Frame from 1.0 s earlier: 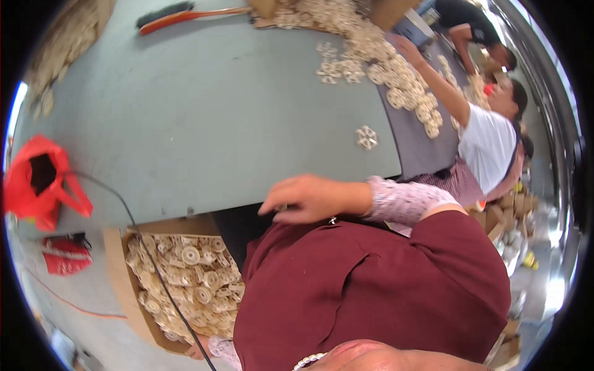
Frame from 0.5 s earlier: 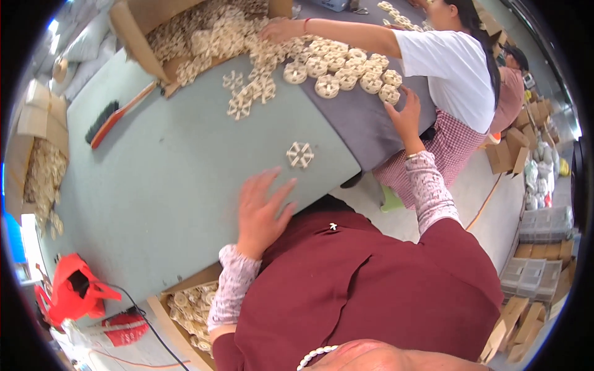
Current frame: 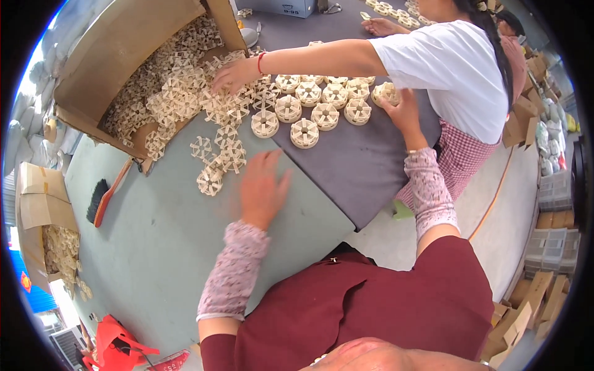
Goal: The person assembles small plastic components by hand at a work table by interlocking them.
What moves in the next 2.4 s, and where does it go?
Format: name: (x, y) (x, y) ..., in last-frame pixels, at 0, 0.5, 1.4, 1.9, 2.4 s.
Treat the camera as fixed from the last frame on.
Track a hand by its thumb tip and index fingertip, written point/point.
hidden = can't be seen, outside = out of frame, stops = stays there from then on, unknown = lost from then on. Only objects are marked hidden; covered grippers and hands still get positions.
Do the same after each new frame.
stack of cream plastic wheels: (385, 94) (360, 106) (239, 282) (251, 349) outside
stack of cream plastic wheels: (304, 133) (323, 118) outside hidden hidden
left hand: (285, 174)/(271, 151) (333, 133)/(313, 103) (255, 364)/(256, 369) (252, 364)/(245, 343) (292, 363)/(294, 357)
right hand: (379, 101)/(393, 83) (351, 122)/(369, 88) (261, 298)/(227, 237) (269, 341)/(235, 352) (255, 328)/(231, 330)

